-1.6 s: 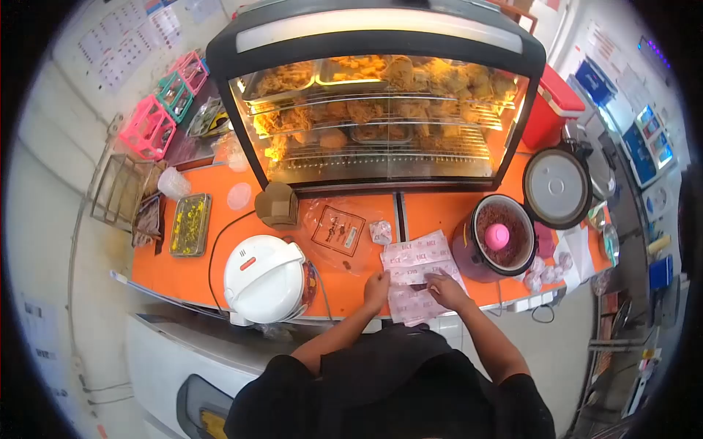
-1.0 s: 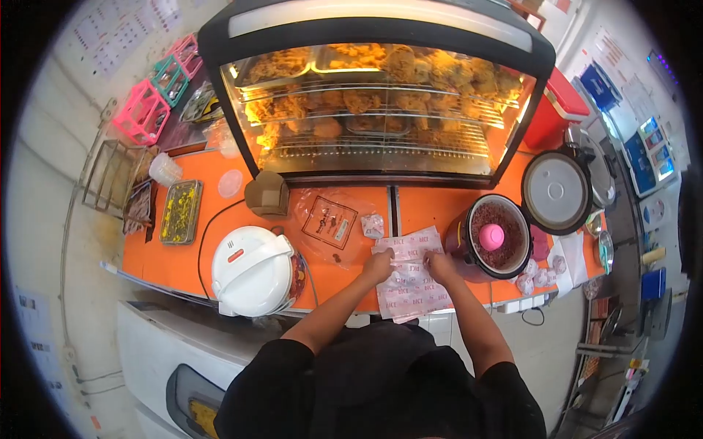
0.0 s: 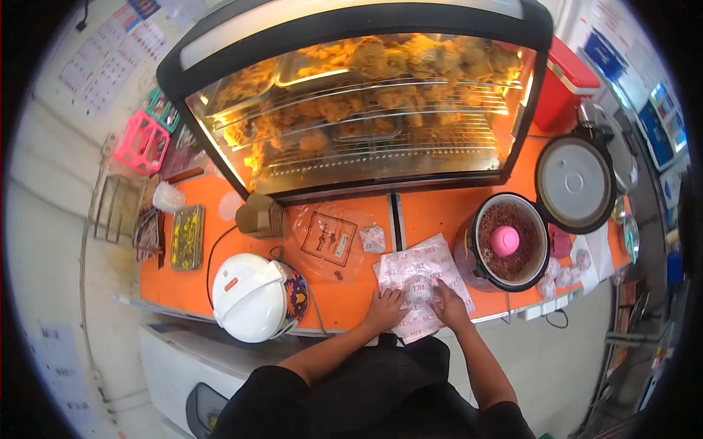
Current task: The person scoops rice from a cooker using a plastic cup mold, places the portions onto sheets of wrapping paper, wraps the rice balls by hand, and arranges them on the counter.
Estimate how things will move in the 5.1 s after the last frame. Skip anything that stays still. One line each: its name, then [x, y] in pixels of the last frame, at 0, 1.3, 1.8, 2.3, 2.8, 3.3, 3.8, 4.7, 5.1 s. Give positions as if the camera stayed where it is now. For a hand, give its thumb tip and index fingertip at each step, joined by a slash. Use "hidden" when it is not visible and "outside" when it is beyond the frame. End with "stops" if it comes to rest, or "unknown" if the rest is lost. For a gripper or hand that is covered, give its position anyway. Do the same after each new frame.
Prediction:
pink plastic cup mold: [504, 240] [504, 240] [504, 240] [504, 240] [504, 240] [504, 240] [504, 240] [500, 233] [494, 224]
printed paper rice wrapper: [418, 291] [416, 293] [395, 304] [443, 309] [461, 300] [491, 315] [559, 273] hidden hidden
printed paper rice wrapper: [431, 269] [431, 269] [431, 269] [431, 269] [431, 269] [421, 283] [432, 290] [425, 286] [418, 279]
left hand: [401, 302]/[403, 293] [403, 295]/[408, 281] [387, 312]/[387, 295] [436, 325]/[438, 298] [455, 303]/[445, 286] [435, 305]/[431, 304] [403, 296]/[408, 292] [429, 300]/[425, 280] [485, 285]/[470, 249]
right hand: [436, 299]/[437, 285] [429, 295]/[427, 288] [401, 293]/[401, 290] [436, 311]/[433, 290] [467, 280]/[444, 286] [490, 294]/[476, 304] [560, 257]/[564, 258] [504, 242]/[510, 231] [497, 239]/[506, 224]

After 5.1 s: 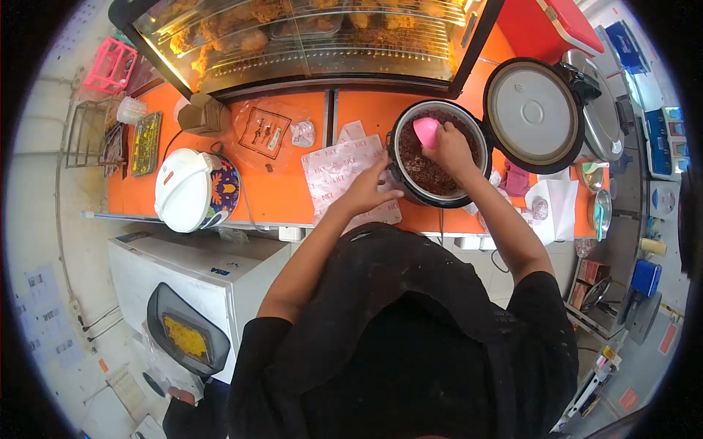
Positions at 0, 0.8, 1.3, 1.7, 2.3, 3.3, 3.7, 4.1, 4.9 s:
pink plastic cup mold: [426, 132] [415, 154] [433, 149] [413, 160] [436, 146] [428, 148] [416, 156] [424, 154] [367, 190]
left hand: [399, 191]/[387, 150] [394, 179]/[386, 146] [394, 180]/[384, 145] [394, 182]/[382, 145] [393, 181]/[381, 145] [391, 180]/[381, 143] [392, 179]/[380, 144] [391, 180]/[380, 144] [328, 213]/[320, 175]
right hand: [427, 148]/[439, 134] [421, 151]/[422, 158] [433, 161]/[443, 151] [414, 161]/[419, 161] [434, 162]/[440, 145] [434, 164]/[436, 141] [413, 161]/[419, 164] [427, 152]/[427, 161] [368, 179]/[344, 176]

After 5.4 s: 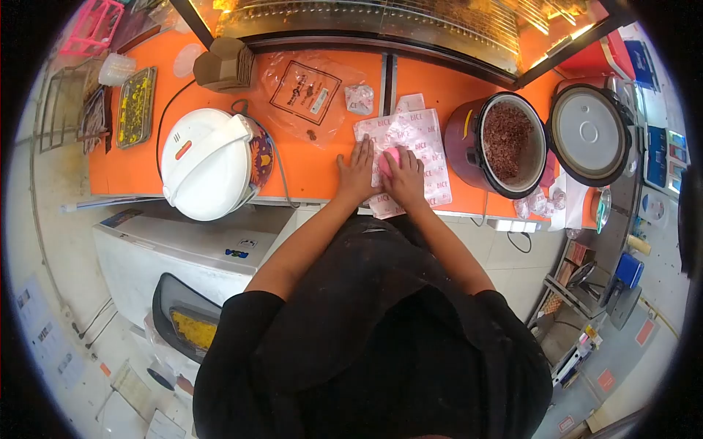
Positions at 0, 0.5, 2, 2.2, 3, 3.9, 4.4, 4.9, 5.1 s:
pink plastic cup mold: [390, 162] [398, 157] [497, 138] stops
printed paper rice wrapper: [401, 154] [401, 154] [404, 169] [403, 166] [403, 171] [400, 159] [398, 138] [400, 145] [406, 160]
left hand: [384, 189]/[370, 141] [381, 182]/[369, 140] [371, 176]/[374, 161] [369, 172]/[373, 163] [376, 189]/[378, 193] [388, 164]/[383, 164] [387, 159]/[386, 154] [399, 186]/[391, 176] [386, 172]/[385, 169]
right hand: [386, 175]/[388, 153] [397, 173]/[403, 150] [402, 199]/[403, 168] [405, 200]/[406, 170] [417, 197]/[417, 181] [425, 155]/[421, 147] [409, 148]/[411, 140] [401, 150]/[403, 146] [423, 164]/[422, 163]

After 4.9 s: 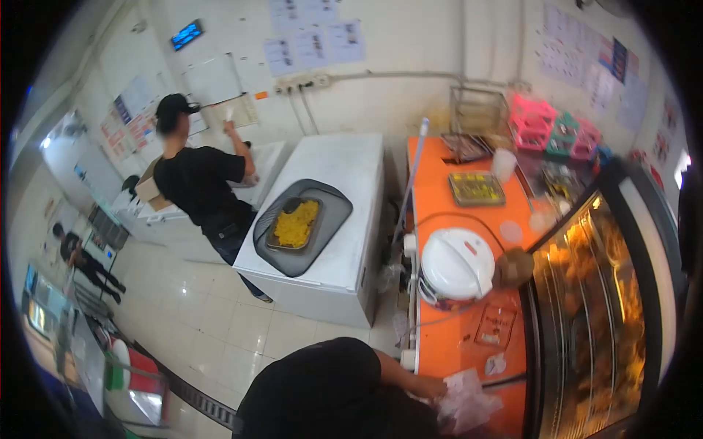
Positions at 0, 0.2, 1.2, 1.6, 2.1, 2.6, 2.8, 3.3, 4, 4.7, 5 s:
printed paper rice wrapper: [461, 401] [444, 409] [438, 408] [433, 421] outside outside stops
printed paper rice wrapper: [463, 400] [463, 400] [463, 400] [463, 400] [463, 400] [441, 415] [441, 411] [460, 395] stops
left hand: [435, 404]/[441, 397] [439, 395]/[439, 394] [439, 402]/[450, 406] [437, 418]/[444, 422] outside [440, 413]/[459, 408] [441, 402]/[458, 398] [453, 378]/[452, 372] [463, 434]/[489, 424] outside/[492, 437] outside/[482, 430]
right hand: [458, 402]/[460, 403] [445, 421]/[444, 421] [448, 418]/[452, 415] [441, 425]/[444, 425] outside outside outside outside outside outside outside

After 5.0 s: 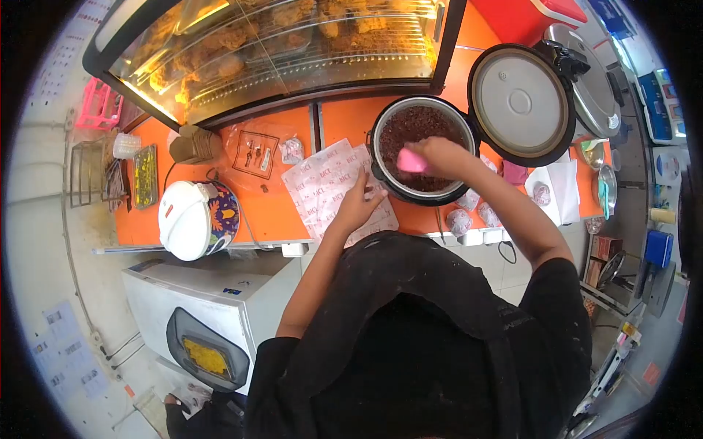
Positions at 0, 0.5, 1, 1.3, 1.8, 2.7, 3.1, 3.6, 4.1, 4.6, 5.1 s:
pink plastic cup mold: [412, 160] [400, 168] [425, 169] [409, 175] [424, 156] [422, 151] [426, 159] [357, 198] [344, 198] [390, 176] [428, 157]
printed paper rice wrapper: [327, 189] [327, 189] [327, 189] [327, 189] [327, 189] [327, 189] [331, 195] [333, 194] [333, 194] [340, 199] [319, 197]
left hand: [385, 194]/[362, 165] [402, 205]/[393, 181] [409, 208]/[404, 193] [414, 212]/[402, 184] [398, 212]/[376, 191] [389, 212]/[382, 189] [337, 214]/[335, 202] [329, 231]/[308, 201] [330, 231]/[303, 199] [296, 185]/[287, 181] [293, 217]/[295, 212]
right hand: [420, 168]/[409, 150] [406, 174]/[410, 163] [432, 172]/[432, 159] [415, 176]/[410, 168] [435, 173]/[419, 145] [429, 151]/[420, 152] [429, 153]/[408, 149] [345, 185]/[326, 194] [324, 213]/[319, 193] [333, 193]/[350, 169] [313, 207]/[312, 194]

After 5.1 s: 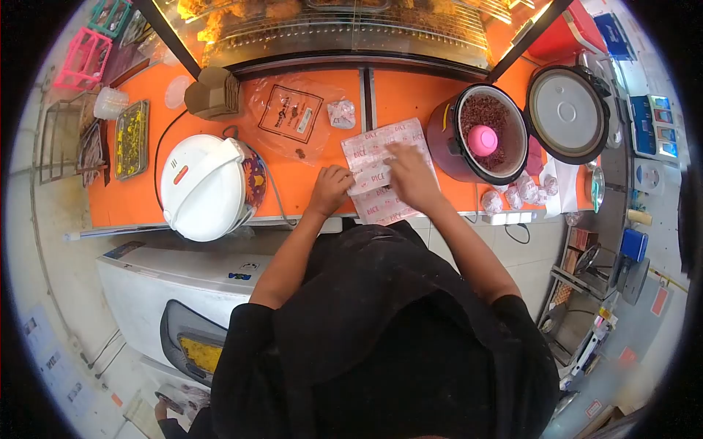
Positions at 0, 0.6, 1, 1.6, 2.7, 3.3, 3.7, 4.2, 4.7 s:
printed paper rice wrapper: [379, 167] [380, 174] [384, 175] [390, 170] [380, 169] [386, 173] [384, 171] [389, 175] [401, 191]
left hand: [347, 186]/[351, 181] [345, 174]/[348, 168] [361, 198]/[358, 206] [390, 191]/[391, 174] [369, 173]/[367, 168] [368, 192]/[368, 181] [371, 180]/[369, 178] [381, 171]/[384, 165] [411, 203]/[417, 193]
right hand: [394, 176]/[393, 161] [387, 206]/[393, 177] [389, 208]/[396, 178] [403, 186]/[399, 177] [397, 157]/[395, 155] [411, 178]/[407, 172] [408, 170]/[407, 167] [404, 167]/[399, 163] [423, 190]/[419, 180]

